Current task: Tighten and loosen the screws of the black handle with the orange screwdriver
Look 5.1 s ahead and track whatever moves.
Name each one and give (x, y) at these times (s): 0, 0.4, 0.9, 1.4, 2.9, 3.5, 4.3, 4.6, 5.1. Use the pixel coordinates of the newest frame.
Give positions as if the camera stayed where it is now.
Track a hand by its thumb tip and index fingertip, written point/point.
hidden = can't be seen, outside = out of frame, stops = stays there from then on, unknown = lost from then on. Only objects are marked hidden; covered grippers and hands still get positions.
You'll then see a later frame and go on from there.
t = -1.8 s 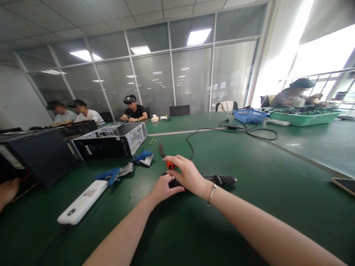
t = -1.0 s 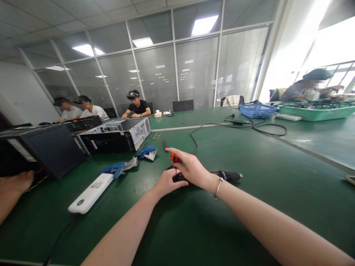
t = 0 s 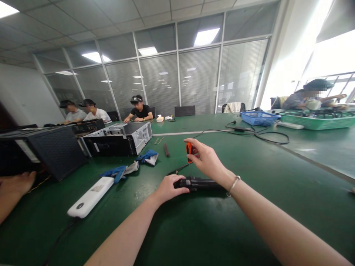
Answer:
orange and black screwdriver: (190, 157) (188, 159) (189, 159) (188, 157) (192, 165) stops
right hand: (190, 155)/(184, 142) (188, 161)/(182, 148) (189, 162)/(182, 147) (190, 160)/(182, 145) (191, 170)/(187, 155) (194, 171)/(191, 153) stops

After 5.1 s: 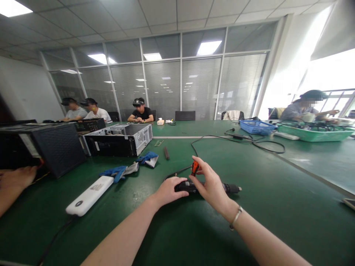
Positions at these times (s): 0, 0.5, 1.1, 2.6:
orange and black screwdriver: (194, 170) (195, 169) (196, 169) (198, 216)
black corded electric driver handle: (204, 188) (204, 187) (204, 188) (220, 176)
left hand: (190, 195)/(189, 181) (190, 196)/(189, 181) (189, 195)/(189, 180) (195, 205)/(196, 185)
right hand: (196, 175)/(193, 157) (196, 174)/(194, 157) (198, 175)/(199, 155) (227, 181)/(225, 175)

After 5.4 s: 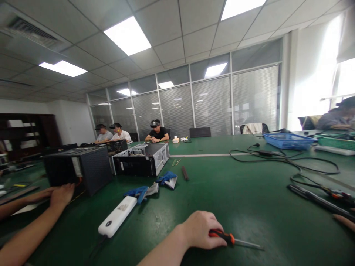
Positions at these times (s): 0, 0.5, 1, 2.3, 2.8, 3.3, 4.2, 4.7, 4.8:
black handle cover shell: hidden hidden (269, 202) (235, 227) (235, 227) (233, 227) (235, 227) (233, 229) (233, 229)
corded electric driver body with silver and blue motor: (347, 201) (347, 201) (347, 201) hidden hidden (280, 195) (232, 202) (229, 208) (229, 208)
left hand: (226, 249)/(224, 236) (227, 249)/(224, 236) (227, 252)/(224, 237) (227, 240)/(225, 224) (226, 239)/(226, 224) (225, 236)/(227, 224) (224, 234)/(228, 224) (215, 216)/(219, 213) (208, 206)/(212, 205)

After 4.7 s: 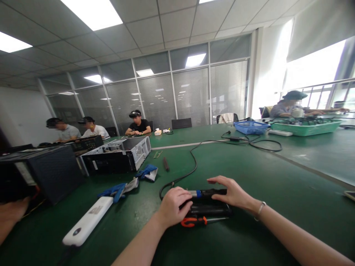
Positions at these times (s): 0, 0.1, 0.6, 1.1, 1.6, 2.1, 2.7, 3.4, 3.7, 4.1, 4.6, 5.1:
orange and black screwdriver: (202, 220) (202, 220) (202, 220) (202, 220) (202, 220) (202, 220) (202, 220) (202, 220) (202, 220) (202, 220) (188, 210) (194, 227)
black handle cover shell: (206, 211) (206, 211) (205, 210) (203, 211) (202, 193) (201, 192) (199, 192) (198, 193) stops
left hand: (191, 202)/(195, 198) (185, 194)/(189, 192) (181, 189)/(185, 190) (179, 188)/(184, 191) (176, 185)/(182, 184) (174, 184)/(180, 180) (179, 188)/(181, 184) (181, 205)/(182, 189) stops
right hand: (214, 196)/(208, 182) (217, 198)/(213, 189) (221, 214)/(213, 205) (215, 216)/(205, 205) (215, 198)/(207, 189) (207, 195)/(199, 187) (205, 196)/(198, 189) (206, 197)/(199, 189) (206, 196)/(199, 189) (205, 195)/(199, 189) (202, 213)/(196, 207) (205, 233)/(197, 225)

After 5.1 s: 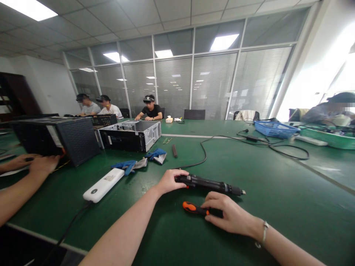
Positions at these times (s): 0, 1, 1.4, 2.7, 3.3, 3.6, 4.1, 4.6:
orange and black screwdriver: (203, 211) (203, 198) stops
right hand: (208, 218)/(201, 210) (217, 188)/(214, 177) (218, 188)/(214, 178) (217, 190)/(212, 179) (217, 190)/(213, 182) (218, 191)/(213, 180) (215, 191)/(211, 177) (214, 187)/(209, 178)

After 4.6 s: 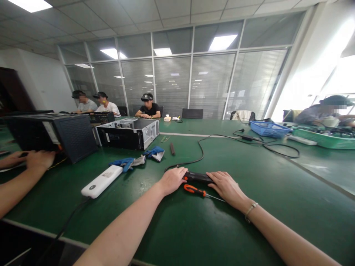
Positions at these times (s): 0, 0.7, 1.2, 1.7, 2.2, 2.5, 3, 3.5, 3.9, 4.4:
left hand: (187, 181)/(189, 172) (190, 182)/(192, 171) (184, 183)/(188, 169) (184, 180)/(185, 179) (184, 179)/(187, 176) (185, 180)/(186, 170) (185, 183)/(188, 173) stops
right hand: (209, 183)/(205, 174) (195, 180)/(192, 173) (197, 182)/(193, 172) (196, 182)/(193, 171) (190, 179)/(186, 177) (203, 180)/(200, 175) (209, 184)/(203, 180) (210, 183)/(206, 181) (210, 184)/(202, 176) (209, 184)/(203, 179)

